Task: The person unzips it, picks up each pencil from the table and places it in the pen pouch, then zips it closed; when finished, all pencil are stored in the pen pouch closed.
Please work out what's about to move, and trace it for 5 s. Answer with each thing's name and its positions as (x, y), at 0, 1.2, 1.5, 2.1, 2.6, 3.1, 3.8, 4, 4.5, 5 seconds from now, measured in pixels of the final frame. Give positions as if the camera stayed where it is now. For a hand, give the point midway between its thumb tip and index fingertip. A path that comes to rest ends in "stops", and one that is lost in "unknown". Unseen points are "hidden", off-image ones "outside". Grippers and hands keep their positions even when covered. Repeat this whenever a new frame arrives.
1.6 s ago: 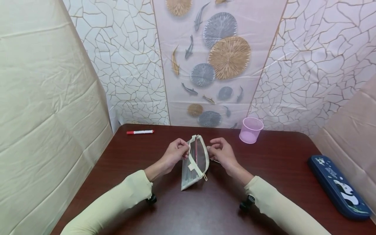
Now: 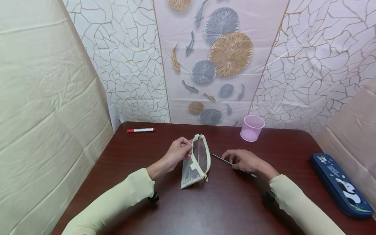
black pencil: (233, 165) (224, 144) (221, 145) (209, 147) (206, 150) (202, 151) hidden hidden hidden hidden
right hand: (231, 162) (227, 141) (223, 140) (212, 145) (210, 149) (206, 150) (204, 151) (207, 149) (216, 160) (216, 177)

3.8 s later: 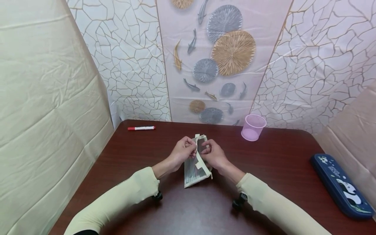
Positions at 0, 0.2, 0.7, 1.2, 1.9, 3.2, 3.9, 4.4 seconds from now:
translucent mesh pen pouch with cream zipper: (197, 163) (197, 163) (198, 163) (198, 164) (198, 163) (200, 157) (208, 153) (215, 154)
left hand: (199, 145) (199, 145) (199, 145) (201, 146) (205, 151) (207, 174) (207, 169) (202, 165)
right hand: (205, 150) (208, 148) (217, 159) (216, 176) (215, 176) (217, 175) (222, 162) (244, 148)

